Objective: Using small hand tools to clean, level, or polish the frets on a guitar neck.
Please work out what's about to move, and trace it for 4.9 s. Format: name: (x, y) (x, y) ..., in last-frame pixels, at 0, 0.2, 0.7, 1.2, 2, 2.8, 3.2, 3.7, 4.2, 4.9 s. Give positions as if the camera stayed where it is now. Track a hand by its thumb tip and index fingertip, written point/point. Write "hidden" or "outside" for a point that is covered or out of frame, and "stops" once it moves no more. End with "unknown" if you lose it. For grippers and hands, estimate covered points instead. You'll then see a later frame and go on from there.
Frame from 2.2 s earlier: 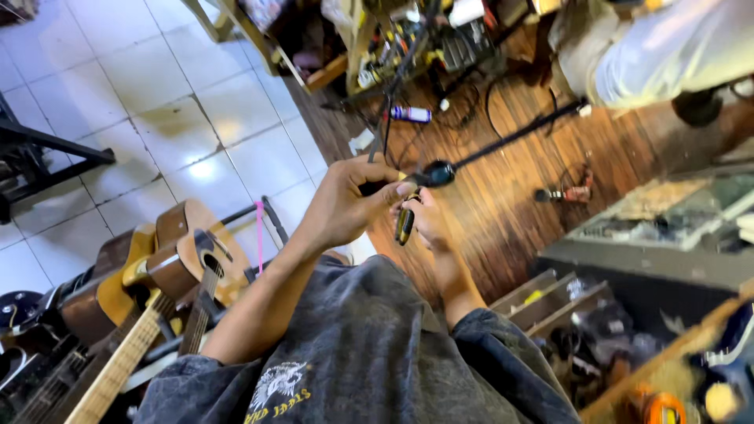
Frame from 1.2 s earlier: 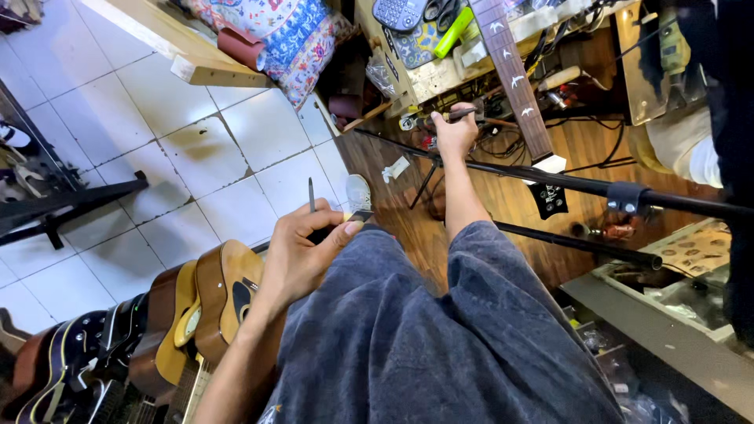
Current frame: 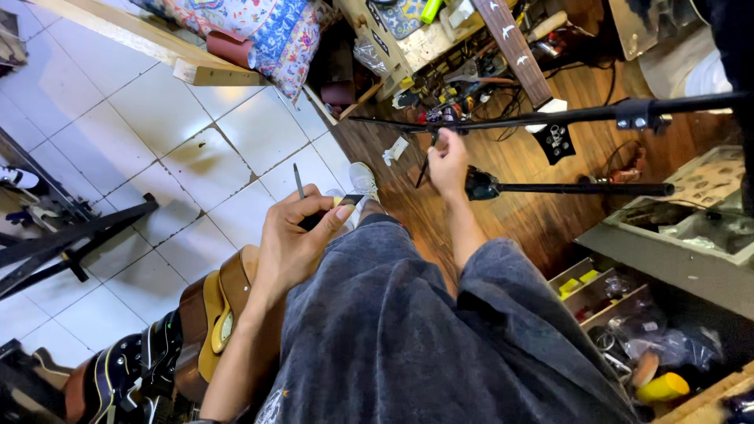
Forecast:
flat metal cutter blade: (350, 200) (328, 202) (278, 187) (219, 206) (67, 250) outside outside outside outside outside
file with black and blue handle: (310, 219) (289, 224) (277, 246) (227, 260) (123, 307) (85, 325) (62, 325) outside outside outside
left hand: (351, 206)/(349, 222) (325, 207)/(320, 223) (277, 199)/(278, 215) (217, 214)/(223, 218) (65, 253)/(74, 251) outside outside outside outside outside
right hand: (435, 148)/(444, 130) (367, 193)/(367, 179) (284, 272)/(280, 242) (218, 288)/(219, 276) (110, 333)/(107, 311) (73, 352)/(81, 326) (37, 348)/(71, 311) outside outside outside

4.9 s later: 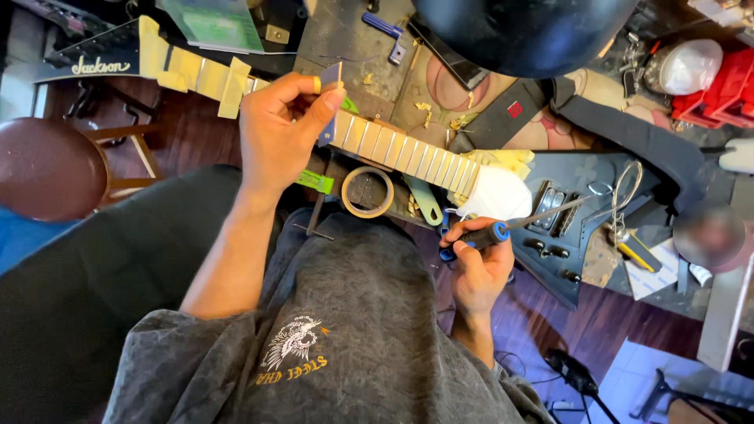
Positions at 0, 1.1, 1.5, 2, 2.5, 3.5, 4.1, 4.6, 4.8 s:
flat metal cutter blade: (331, 115) (230, 63) (108, 24) (72, 53) (68, 90) (162, 114) (229, 159) (258, 67) (273, 18)
file with black and blue handle: (485, 237) (402, 236) (427, 230) (434, 225) (441, 188) (431, 151) stops
left hand: (340, 89)/(333, 104) (239, 60)/(238, 54) (115, 29)/(118, 42) (80, 55)/(82, 56) (81, 95)/(85, 102) (165, 123)/(167, 121) (199, 158)/(258, 73) (176, 86)/(192, 59) outside
right hand: (459, 242)/(468, 228) (394, 244)/(394, 225) (417, 237)/(425, 221) (422, 232)/(439, 209) (438, 207)/(450, 177) (409, 176)/(426, 162) (238, 157)/(242, 137) (254, 148)/(264, 147) (275, 42)/(280, 47)

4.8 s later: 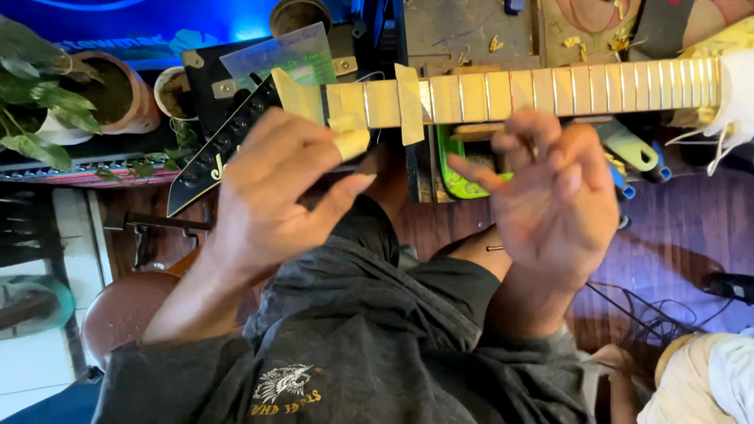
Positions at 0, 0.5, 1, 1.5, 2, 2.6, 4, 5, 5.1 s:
flat metal cutter blade: (536, 147) (456, 74) (510, 118) (478, 78) (453, 31) (468, 73) (409, 104) (410, 131) (410, 134)
left hand: (364, 179)/(350, 171) (349, 155)/(332, 72) (394, 174)/(384, 175) (399, 151)/(386, 161) (403, 157)/(373, 183) (392, 146)/(363, 181) (395, 160)/(371, 191) (366, 175)/(357, 201) (366, 178)/(356, 201)
right hand: (562, 175)/(552, 174) (456, 81)/(451, 76) (512, 122)/(511, 122) (479, 81)/(474, 83) (454, 32)/(441, 24) (496, 38)/(481, 36) (416, 113)/(410, 96) (423, 146)/(414, 134) (422, 149)/(413, 137)

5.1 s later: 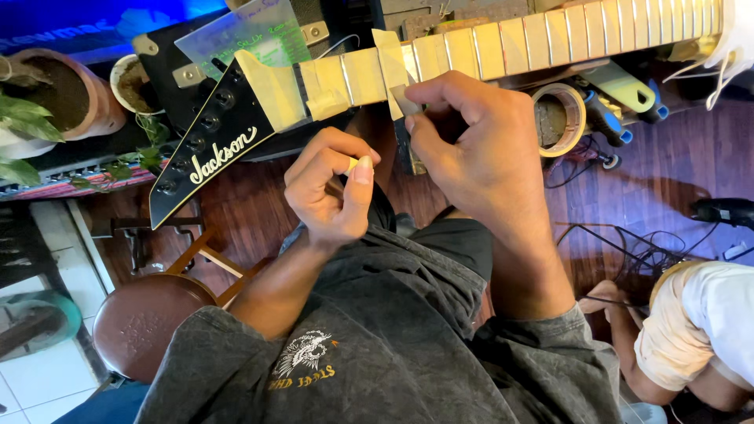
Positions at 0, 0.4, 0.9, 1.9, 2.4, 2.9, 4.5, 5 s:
flat metal cutter blade: (405, 101) (402, 135) (440, 160) (464, 176) (469, 176) (499, 159) (477, 138) (482, 142)
left hand: (364, 157)/(356, 182) (361, 170)/(351, 157) (380, 123)/(369, 126) (361, 108)/(395, 115) unknown
right hand: (420, 116)/(409, 104) (418, 125)/(407, 110) (448, 174)/(437, 158) (470, 187)/(462, 168) (471, 188)/(466, 170) (491, 169)/(499, 153) (480, 171)/(483, 145) (482, 173)/(482, 148)

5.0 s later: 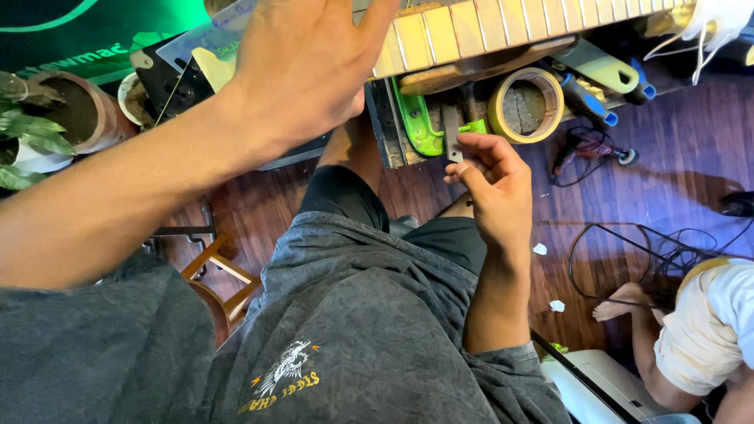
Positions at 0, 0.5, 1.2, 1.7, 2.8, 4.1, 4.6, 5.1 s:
flat metal cutter blade: (452, 133) (450, 134) (412, 115) stops
strip of masking tape: (277, 94) (277, 94) (277, 94) (277, 94) (288, 98) (322, 169) (345, 153) (350, 74)
left hand: (344, 64)/outside (353, 94)/(324, 12) (297, 111)/(288, 115) (292, 113)/(282, 121) (268, 210)/(257, 197) (328, 177)/(304, 137) (316, 131)/(307, 98) (338, 30)/outside
right hand: (459, 166)/(458, 141) (456, 160)/(464, 141) (463, 178)/(474, 148) (454, 182)/(458, 158) (286, 107)/(282, 107) (357, 204)/(325, 181) (363, 187)/(355, 166) (362, 101)/(380, 99)

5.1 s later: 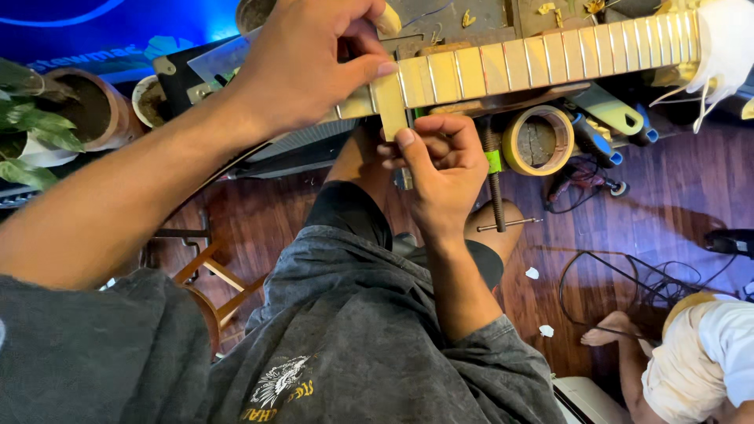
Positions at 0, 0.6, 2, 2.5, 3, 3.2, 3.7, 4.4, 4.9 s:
flat metal cutter blade: (461, 152) (461, 152) (461, 152) (461, 152) (461, 152) (461, 152) (461, 152) (452, 155) (444, 137)
strip of masking tape: (390, 104) (392, 98) (389, 89) stops
left hand: (391, 65)/(379, 35) (395, 54)/(385, 59) (380, 72)/(385, 54) (391, 99)/(382, 79) (388, 97)/(385, 83) (385, 87)/(393, 65) (384, 59)/(390, 59) (368, 49)/(357, 74) (368, 56)/(368, 25)
right hand: (404, 130)/(420, 130) (407, 118)/(425, 122) (417, 175)/(431, 178) (420, 175)/(435, 179) (415, 175)/(427, 179) (425, 177)/(436, 180) (470, 183)/(476, 189) (461, 169)/(480, 159) (451, 175)/(471, 140)

